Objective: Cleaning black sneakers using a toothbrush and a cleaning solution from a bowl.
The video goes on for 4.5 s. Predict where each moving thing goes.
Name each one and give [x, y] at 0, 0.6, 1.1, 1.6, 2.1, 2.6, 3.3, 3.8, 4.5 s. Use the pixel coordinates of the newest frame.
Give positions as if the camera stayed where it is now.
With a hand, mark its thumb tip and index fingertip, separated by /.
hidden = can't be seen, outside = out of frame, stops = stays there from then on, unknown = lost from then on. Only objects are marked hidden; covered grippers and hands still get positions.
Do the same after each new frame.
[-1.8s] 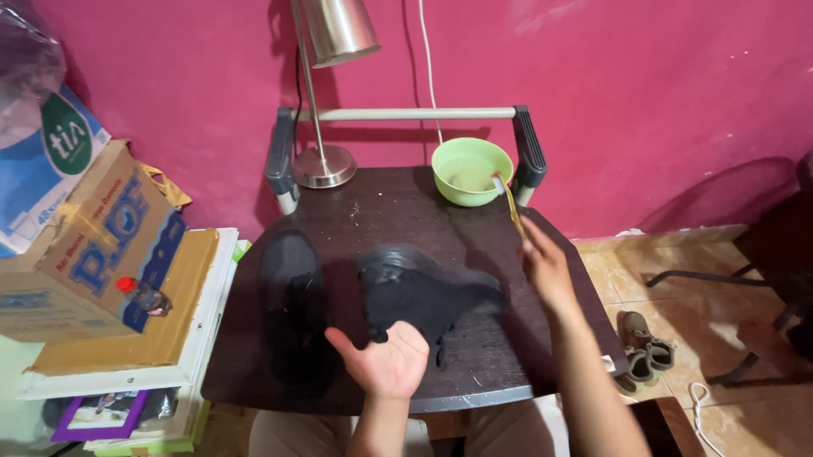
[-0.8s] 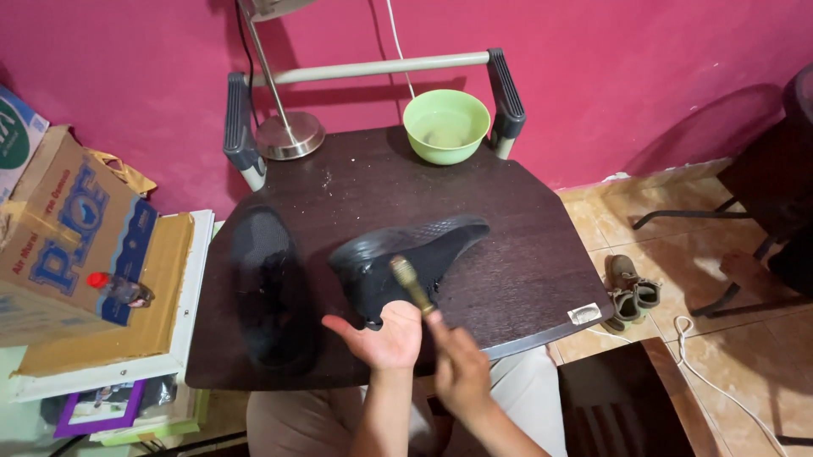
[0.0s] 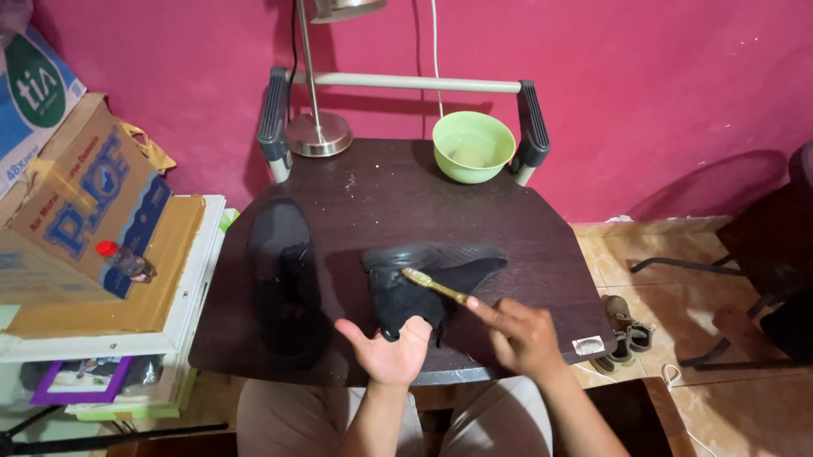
yellow toothbrush: [442, 289] [427, 278] [417, 317] [421, 320] [419, 316] [432, 308] [459, 292] [440, 331] [438, 316]
left hand: [337, 322]/[403, 271] [333, 323]/[406, 276] [330, 322]/[397, 279] [319, 328]/[374, 287] [324, 329]/[376, 282] [323, 328]/[378, 279] [318, 329]/[365, 287] [318, 325]/[367, 288] [353, 320]/[362, 341]
right hand: [495, 320]/[472, 302] [495, 293]/[459, 283] [474, 328]/[443, 322] [454, 354]/[444, 364] [448, 358]/[435, 342] [457, 353]/[451, 328] [479, 341]/[477, 313] [471, 366]/[459, 345] [470, 349]/[465, 359]

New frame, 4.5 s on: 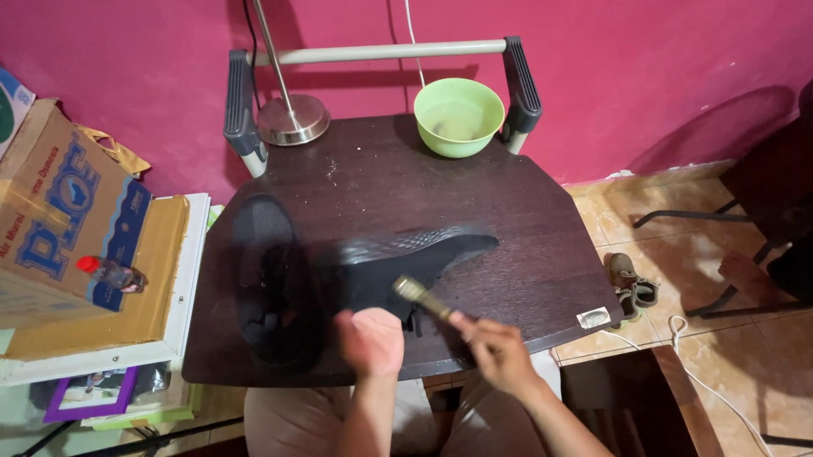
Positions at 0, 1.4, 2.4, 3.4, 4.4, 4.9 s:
black sneaker: [399, 269] [396, 271] [401, 253] [402, 261] stops
yellow toothbrush: [434, 305] [472, 122] [490, 147] [447, 273] [441, 283] [428, 300]
left hand: [347, 316]/[359, 337] [378, 285]/[368, 278] [410, 276]/[404, 264] [380, 274]/[401, 254] [370, 276]/[398, 256] [358, 277]/[402, 252]
right hand: [470, 336]/[466, 346] [486, 130]/[489, 126] [508, 166]/[498, 155] [479, 323]/[469, 292] [474, 329]/[459, 303] [466, 344]/[449, 319]

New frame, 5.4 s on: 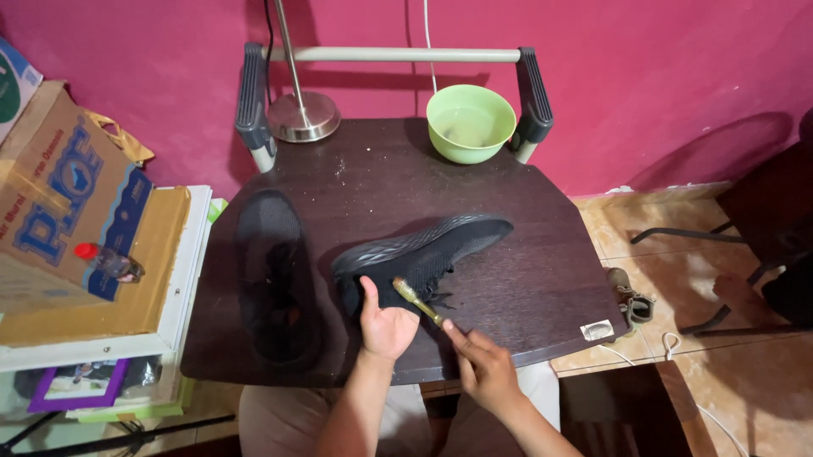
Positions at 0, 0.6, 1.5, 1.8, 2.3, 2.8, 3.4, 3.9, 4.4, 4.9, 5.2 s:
black sneaker: [409, 263] [410, 263] [413, 266] [414, 271] [411, 276] [411, 276] [409, 265] [410, 264] [417, 248] [415, 239] [413, 237]
yellow toothbrush: [424, 307] [467, 276] [539, 249] [530, 249] [524, 251] [524, 256] [455, 288] [476, 269] [547, 172] [485, 129] [491, 111]
left hand: [363, 276]/[417, 253] [363, 277]/[410, 255] [376, 276]/[407, 258] [358, 334]/[404, 319] [352, 338]/[404, 323] [402, 358]/[378, 349] [358, 305]/[336, 258] [360, 303]/[334, 259] [385, 307]/[360, 270] [375, 279]/[369, 264] [361, 269]/[368, 254]
right hand: [461, 347]/[448, 325] [491, 321]/[484, 296] [540, 293]/[548, 269] [534, 292]/[541, 270] [531, 293]/[536, 270] [529, 296]/[534, 272] [491, 336]/[478, 303] [499, 327]/[493, 288] [552, 214]/[556, 188] [503, 129]/[507, 129] [508, 125]/[500, 113]

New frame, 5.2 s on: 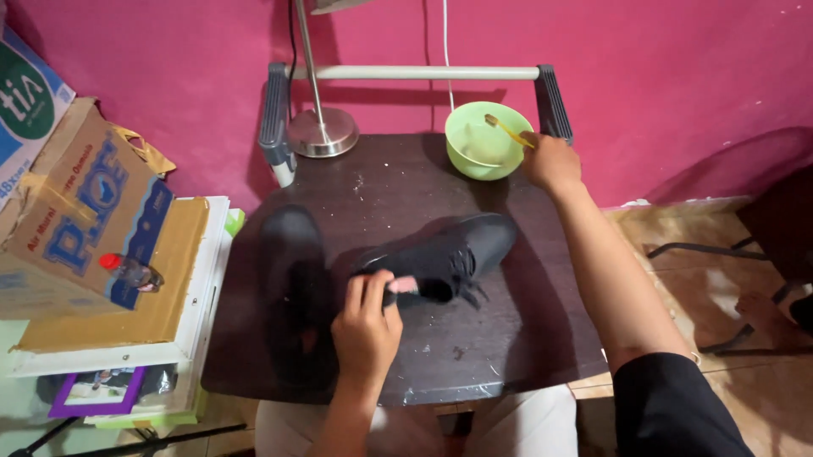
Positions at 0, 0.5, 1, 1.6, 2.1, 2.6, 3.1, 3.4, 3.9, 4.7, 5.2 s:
black sneaker: [434, 260] [455, 282] [449, 275] [445, 274] [437, 274] [439, 274] [439, 273] [439, 275] [439, 276] [441, 277] [435, 282]
yellow toothbrush: [512, 133] [504, 143] [516, 145] [478, 281] [473, 273] [471, 265] [471, 268] [502, 260] [497, 290] [494, 253] [482, 266]
left hand: [383, 292]/[390, 277] [426, 297]/[402, 265] [449, 302]/[448, 292] [465, 315]/[442, 307] [462, 314]/[441, 305] [464, 317]/[445, 306] [462, 329]/[445, 303] [462, 323]/[445, 305] [462, 320]/[443, 305] [465, 319]/[442, 311] [579, 386]/[563, 390]
right hand: [529, 147]/[520, 135] [522, 166]/[514, 150] [528, 164]/[520, 152] [519, 315]/[494, 289] [509, 298]/[492, 293] [511, 298]/[486, 276] [513, 299]/[497, 285] [534, 301]/[514, 276] [532, 324]/[520, 323] [528, 294]/[510, 264] [513, 299]/[502, 297]

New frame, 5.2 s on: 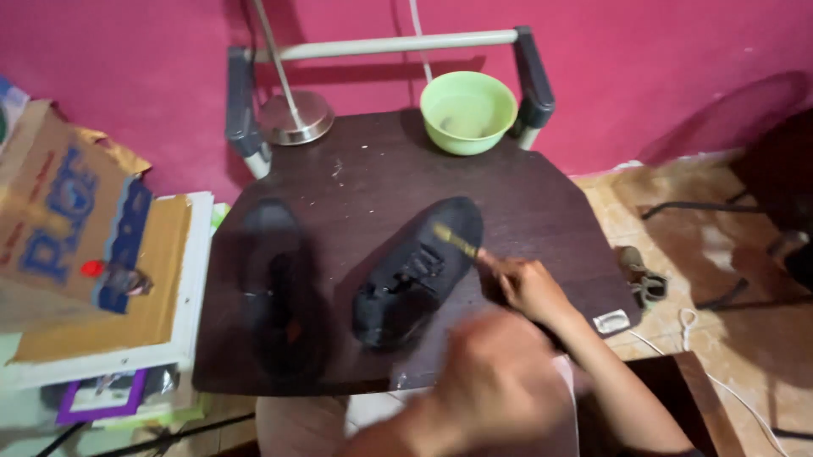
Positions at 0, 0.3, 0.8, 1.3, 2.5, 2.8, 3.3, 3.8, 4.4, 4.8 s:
yellow toothbrush: [465, 246] [457, 259] [463, 257] [464, 243] [473, 234] [467, 270] [495, 260] [494, 308] [505, 222] [506, 126]
right hand: [498, 278]/[488, 276] [498, 285]/[471, 267] [495, 288]/[480, 270] [499, 273]/[486, 275] [508, 270]/[488, 255] [504, 287]/[480, 276] [535, 290]/[511, 271] [533, 324]/[512, 310] [530, 250]/[520, 250] [525, 153]/[518, 139]

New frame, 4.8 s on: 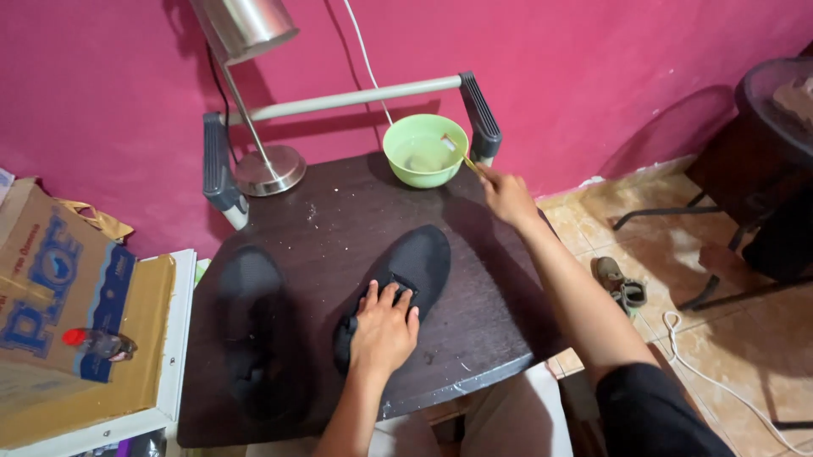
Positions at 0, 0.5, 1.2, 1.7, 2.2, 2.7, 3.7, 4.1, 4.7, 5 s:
black sneaker: [396, 291] [393, 290] [406, 310] [405, 315] stops
yellow toothbrush: [462, 156] [442, 145] [464, 145] [474, 288] [462, 291] [472, 270] [484, 282] [488, 285] [478, 299] [488, 291]
left hand: [416, 309]/[408, 293] [426, 313]/[410, 293] [419, 330]/[420, 305] [442, 322]/[420, 295] [443, 323]/[420, 295] [444, 322]/[420, 294] [444, 322]/[420, 294] [444, 323]/[420, 295] [442, 323]/[413, 278] [443, 323]/[408, 272]
right hand: [482, 178]/[475, 166] [461, 153]/[451, 145] [480, 169]/[473, 152] [508, 334]/[489, 306] [499, 328]/[478, 305] [500, 313]/[484, 287] [514, 320]/[502, 312] [524, 322]/[505, 310] [515, 333]/[504, 333] [525, 329]/[508, 316]

